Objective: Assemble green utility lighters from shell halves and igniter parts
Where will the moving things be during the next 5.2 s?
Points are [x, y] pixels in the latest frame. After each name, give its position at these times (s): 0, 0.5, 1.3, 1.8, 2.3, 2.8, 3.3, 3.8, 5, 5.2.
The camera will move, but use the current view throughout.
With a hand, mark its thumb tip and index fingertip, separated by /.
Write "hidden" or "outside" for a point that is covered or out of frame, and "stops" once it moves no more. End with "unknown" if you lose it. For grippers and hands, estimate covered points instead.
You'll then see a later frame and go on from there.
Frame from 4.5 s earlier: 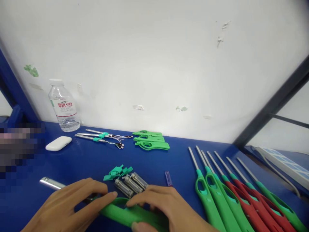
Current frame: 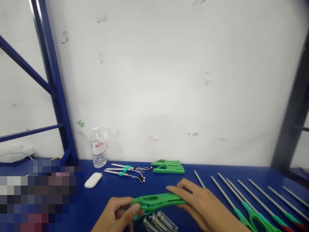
green lighter shell half: [160, 197] [158, 207] [177, 209] [188, 187] [185, 187] [183, 188] [185, 191] stops
green lighter shell half: [160, 204] [150, 221] [137, 223] hidden hidden hidden outside outside outside outside
metal igniter tube with teal collar and wires: [121, 174] [121, 174] [121, 174] [121, 174] [121, 174] [124, 181] [130, 187] [132, 208] outside outside
left hand: [139, 203]/[141, 218] [141, 210]/[147, 213] [138, 215]/[143, 219] unknown
right hand: [179, 202]/[164, 190] [171, 216]/[164, 200] [182, 182]/[183, 193] [190, 173]/[186, 180] [189, 191]/[183, 191] [183, 194]/[180, 200] [172, 227]/[178, 227] outside outside outside

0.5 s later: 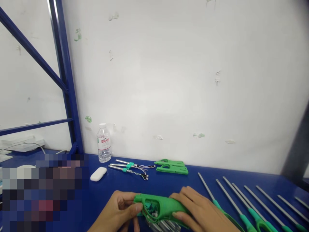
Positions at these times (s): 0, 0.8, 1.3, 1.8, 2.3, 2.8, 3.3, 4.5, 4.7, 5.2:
green lighter shell half: [163, 205] [183, 208] [193, 188] [189, 188] [187, 189] [191, 192] stops
green lighter shell half: [157, 217] [145, 217] hidden hidden hidden outside outside outside outside outside
metal igniter tube with teal collar and wires: [125, 170] [125, 170] [125, 170] [125, 170] [128, 177] [135, 183] [138, 203] [136, 230] [137, 231] outside
left hand: [146, 205]/[151, 210] [143, 211]/[147, 215] unknown
right hand: [174, 215]/[168, 199] [187, 182]/[188, 194] [195, 174]/[191, 181] [194, 192]/[187, 192] [187, 194]/[183, 200] [176, 226]/[182, 227] outside outside outside outside

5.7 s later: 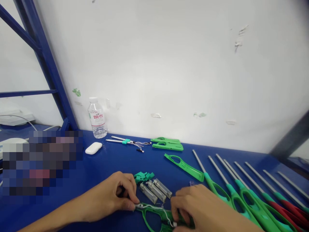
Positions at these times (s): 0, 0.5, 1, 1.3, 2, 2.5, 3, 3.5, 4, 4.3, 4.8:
metal igniter tube with teal collar and wires: [133, 205] [131, 204] [130, 204] [130, 204] [133, 204] [129, 203] [126, 204] [125, 203] stops
teal plastic trigger: hidden hidden [138, 178] [135, 180] [147, 203] [153, 220] [151, 218] stops
left hand: [139, 212]/[135, 206] [135, 206]/[132, 209] [137, 187]/[135, 195] [137, 181]/[139, 177] [139, 197]/[150, 196] [145, 211]/[152, 215] [147, 207]/[149, 213] [147, 206]/[145, 215] [146, 205]/[143, 217] [145, 206]/[143, 217] [143, 206]/[143, 219]
right hand: outside/[188, 228] outside/[180, 231] outside/[178, 231] outside/[176, 229] outside/[177, 231] outside/[170, 231] outside/[168, 231] [159, 230]/[166, 229] [155, 224]/[160, 224] [155, 224]/[158, 225] [157, 230]/[157, 217]

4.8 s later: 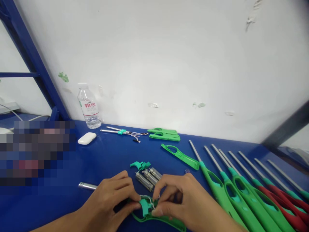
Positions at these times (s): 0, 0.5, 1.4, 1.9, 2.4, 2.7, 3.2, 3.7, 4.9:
left hand: [138, 195]/[138, 207] [133, 193]/[147, 203] [137, 191]/[146, 201] [136, 192]/[146, 201] [133, 193]/[146, 203] [132, 193]/[146, 203] [123, 190]/[143, 194] [127, 189]/[140, 197] [137, 199]/[149, 210]
right hand: [153, 216]/[152, 205] [156, 221]/[154, 210] [157, 220]/[155, 212] [157, 222]/[156, 214] [157, 222]/[156, 213] [156, 224]/[159, 217] [157, 225]/[158, 220] [161, 222]/[163, 217] [164, 211]/[160, 211]

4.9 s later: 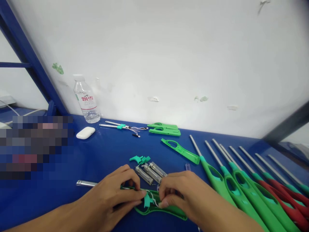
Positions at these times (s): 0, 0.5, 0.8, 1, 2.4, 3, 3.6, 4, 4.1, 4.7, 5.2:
clear fuel canister: [158, 170] [158, 170] [158, 170] [158, 170] [171, 168] [173, 185] [170, 184] [173, 200] [171, 209] [182, 206] [161, 194]
small white plastic lever: [158, 188] [158, 188] [158, 188] [158, 188] [158, 188] [158, 187] [158, 189] [146, 197] [144, 200] [142, 188] [140, 186]
left hand: [136, 193]/[148, 203] [138, 193]/[147, 203] [137, 192]/[146, 202] [137, 194]/[147, 201] [129, 173]/[144, 172] [128, 173]/[135, 181] [127, 176]/[134, 186] [140, 198]/[151, 202] [145, 201]/[150, 208] [143, 190]/[139, 206] [143, 186]/[137, 201]
right hand: [163, 203]/[159, 204] [163, 202]/[159, 204] [164, 199]/[159, 211] [159, 199]/[158, 208] [181, 177]/[168, 170] [168, 184]/[159, 186] [167, 183]/[159, 188] [150, 193]/[147, 196] [149, 192]/[145, 196] [149, 193]/[138, 189] [149, 202]/[142, 181]

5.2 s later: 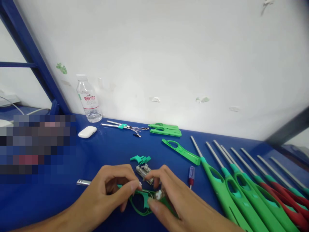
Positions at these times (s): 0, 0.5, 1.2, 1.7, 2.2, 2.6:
clear fuel canister: [161, 194] [151, 196] [149, 200] [149, 203] [151, 203] [167, 182]
small white plastic lever: [140, 185] [144, 193] [145, 200] [147, 205] [148, 205] [160, 181]
left hand: [143, 186]/[137, 200] [145, 192]/[137, 206] [145, 195]/[138, 210] [141, 203]/[140, 210] [144, 203]/[141, 214] [134, 180]/[141, 184]
right hand: [149, 201]/[142, 180] [153, 192]/[152, 200] [152, 197]/[150, 203] [151, 193]/[148, 201] [157, 194]/[148, 197] [162, 177]/[158, 188]

